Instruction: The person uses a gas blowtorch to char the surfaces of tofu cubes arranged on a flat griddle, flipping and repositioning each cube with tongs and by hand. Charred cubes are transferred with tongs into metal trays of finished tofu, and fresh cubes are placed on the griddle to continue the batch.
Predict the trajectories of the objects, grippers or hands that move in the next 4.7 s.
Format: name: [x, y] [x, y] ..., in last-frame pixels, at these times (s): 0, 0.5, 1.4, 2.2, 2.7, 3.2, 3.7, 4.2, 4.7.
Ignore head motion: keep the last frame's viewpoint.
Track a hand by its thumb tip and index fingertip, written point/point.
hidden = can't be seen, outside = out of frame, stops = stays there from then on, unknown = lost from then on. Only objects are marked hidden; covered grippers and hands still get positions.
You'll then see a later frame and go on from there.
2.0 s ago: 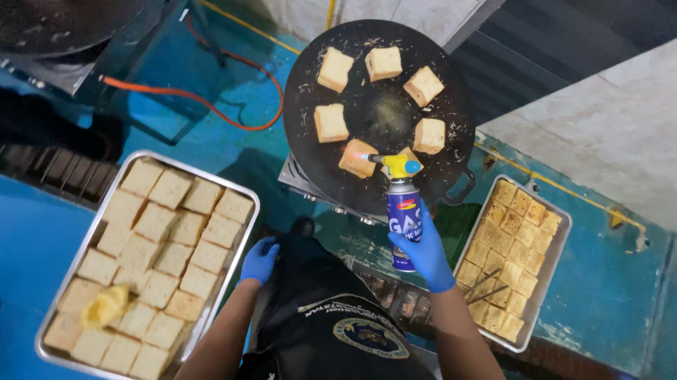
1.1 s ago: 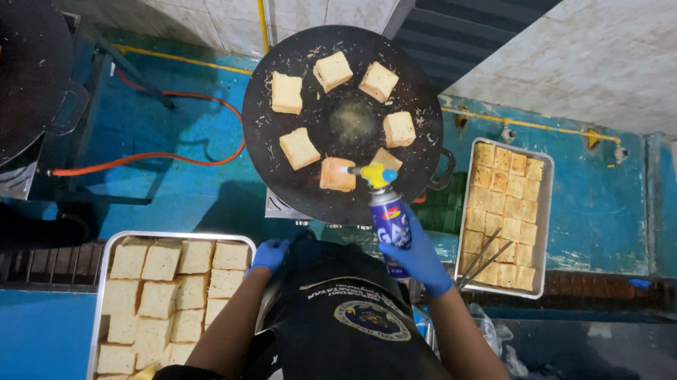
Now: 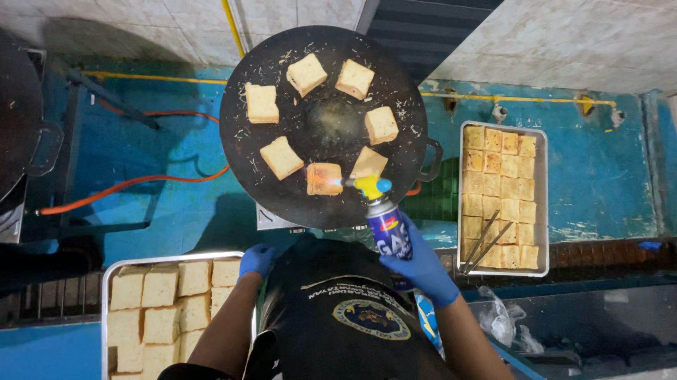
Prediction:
blue gas canister blowtorch with yellow head: [388, 230] [392, 219] [395, 221] [414, 203] [408, 231] [422, 213] [421, 229] [421, 233] [431, 222]
right hand: [382, 259]/[397, 214] [384, 246]/[403, 203] [387, 247]/[404, 204] [403, 226]/[424, 190] [399, 255]/[420, 214] [409, 235]/[432, 198] [411, 254]/[433, 215] [409, 258]/[433, 219] [419, 246]/[443, 210]

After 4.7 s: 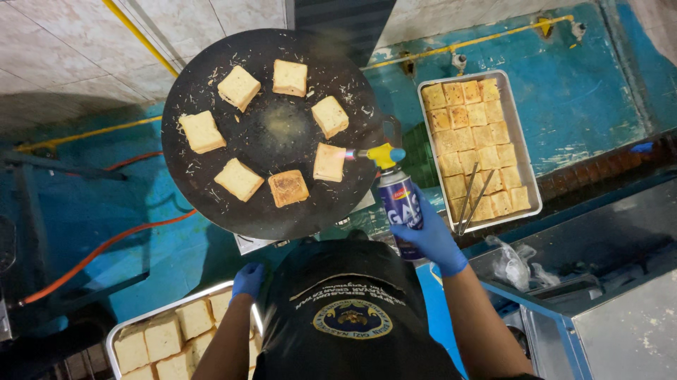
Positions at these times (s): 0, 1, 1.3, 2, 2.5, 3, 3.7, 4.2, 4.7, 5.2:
blue gas canister blowtorch with yellow head: [400, 201] [400, 205] [398, 223] [387, 200] [403, 213] [411, 194] [404, 137] [400, 126] [402, 124] [412, 131]
left hand: [265, 259]/[265, 260] [263, 263]/[264, 264] [267, 262]/[267, 263] [263, 263]/[263, 263] [266, 264]/[264, 264] [271, 268]/[269, 268] [289, 282]/[287, 282] [294, 293]/[291, 294] [291, 280]/[287, 280] [292, 277]/[288, 277]
right hand: [393, 228]/[409, 185] [393, 232]/[408, 188] [393, 251]/[408, 205] [382, 227]/[396, 182] [399, 241]/[411, 197] [409, 221]/[414, 182] [409, 164]/[403, 119] [406, 152]/[401, 108] [409, 150]/[403, 102] [421, 157]/[412, 111]

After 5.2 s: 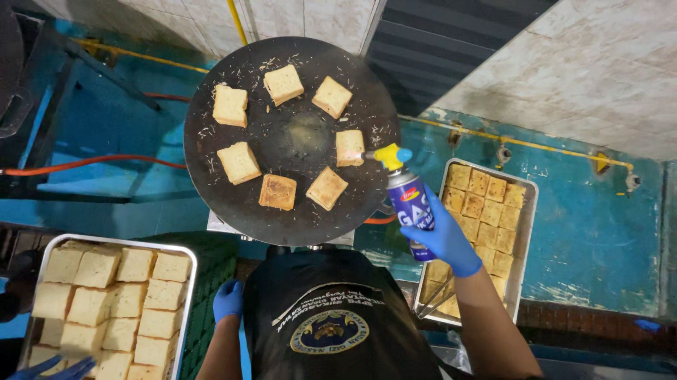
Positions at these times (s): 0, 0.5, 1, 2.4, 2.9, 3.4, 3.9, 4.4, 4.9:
blue gas canister blowtorch with yellow head: [409, 203] [410, 182] [422, 202] [415, 217] [419, 175] [389, 128] [399, 142] [391, 134] [395, 129]
left hand: [240, 275]/[238, 273] [239, 272]/[236, 271] [243, 270]/[239, 268] [238, 260]/[233, 258] [227, 277]/[222, 273] [222, 295]/[218, 295] [224, 288]/[219, 288] stops
right hand: [405, 231]/[419, 185] [404, 207]/[420, 166] [417, 229]/[432, 184] [406, 241]/[423, 203] [414, 196]/[422, 167] [383, 154]/[393, 116] [393, 168]/[402, 130] [386, 159]/[394, 120] [388, 155]/[400, 117]

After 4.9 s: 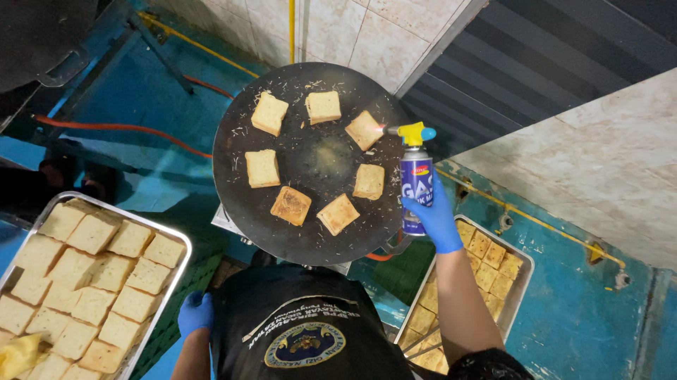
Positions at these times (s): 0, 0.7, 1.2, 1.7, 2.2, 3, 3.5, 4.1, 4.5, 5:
blue gas canister blowtorch with yellow head: [417, 179] [416, 166] [427, 188] [423, 170] [382, 155] [386, 156] [368, 159] [364, 153] [365, 148] [350, 148]
left hand: [209, 288]/[199, 286] [208, 291]/[198, 290] [214, 284]/[206, 282] [208, 292]/[195, 290] [200, 297]/[191, 295] [198, 296]/[187, 296] [192, 299]/[180, 298] [179, 291]/[167, 290] [172, 283]/[163, 281] [170, 274]/[163, 271]
right hand: [405, 202]/[425, 169] [403, 187]/[425, 156] [414, 207]/[434, 176] [411, 191]/[430, 159] [373, 178]/[391, 142] [374, 176]/[397, 142] [358, 181]/[377, 146] [350, 173]/[376, 140] [350, 167]/[378, 136] [336, 168]/[363, 138]

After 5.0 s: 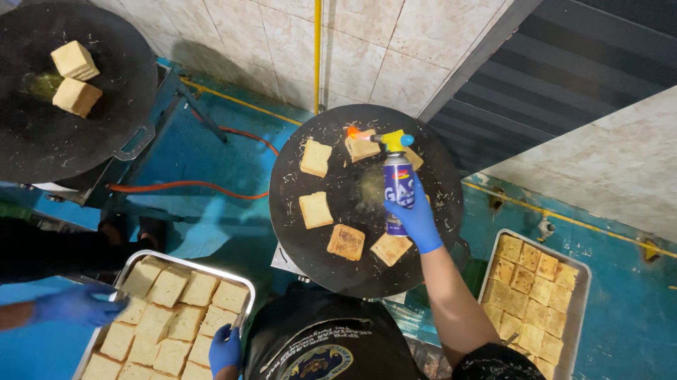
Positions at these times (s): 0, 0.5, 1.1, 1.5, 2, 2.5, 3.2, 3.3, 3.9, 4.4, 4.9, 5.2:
blue gas canister blowtorch with yellow head: [398, 184] [371, 208] [367, 207] [360, 196] [352, 208] [354, 184] [331, 232] [323, 232] [367, 225] [392, 213] stops
left hand: [237, 320]/[229, 317] [234, 317]/[230, 314] [225, 313]/[227, 313] [223, 306]/[224, 303] [219, 316]/[216, 312] [217, 317]/[214, 313] [217, 313]/[214, 308] [217, 312]/[214, 307] stops
right hand: [388, 204]/[409, 172] [363, 229]/[378, 195] [358, 227]/[375, 193] [350, 216]/[368, 181] [342, 230]/[361, 195] [342, 206]/[362, 171] [318, 254]/[343, 212] [312, 259]/[337, 217] [350, 242]/[379, 215] [379, 223]/[395, 210] [385, 220]/[402, 207] [383, 225]/[400, 208]

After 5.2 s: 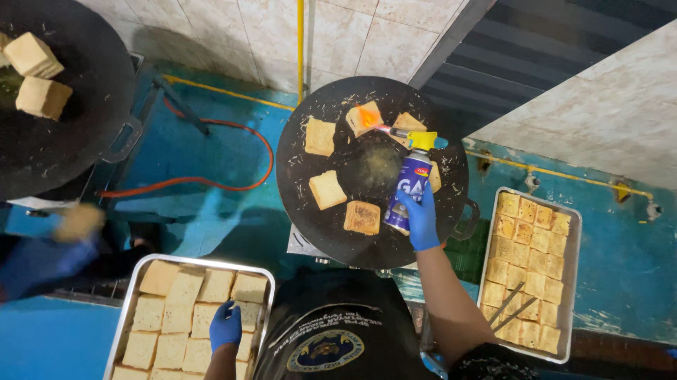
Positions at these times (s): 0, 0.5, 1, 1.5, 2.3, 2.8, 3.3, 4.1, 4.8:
blue gas canister blowtorch with yellow head: [413, 182] [399, 235] [395, 217] [401, 242] [396, 250] [380, 232] [387, 262] [334, 259] [376, 244]
left hand: [239, 301]/[233, 296] [246, 297]/[241, 292] [250, 303]/[246, 298] [250, 302]/[246, 297] [253, 302]/[249, 297] [249, 297]/[248, 296] [255, 292]/[256, 294] [270, 278]/[273, 272] [321, 262]/[324, 250]
right hand: [401, 194]/[414, 176] [395, 256]/[405, 224] [389, 241]/[401, 206] [395, 268]/[406, 229] [389, 277]/[400, 234] [373, 259]/[388, 215] [378, 291]/[397, 244] [338, 285]/[346, 238] [363, 268]/[389, 225]

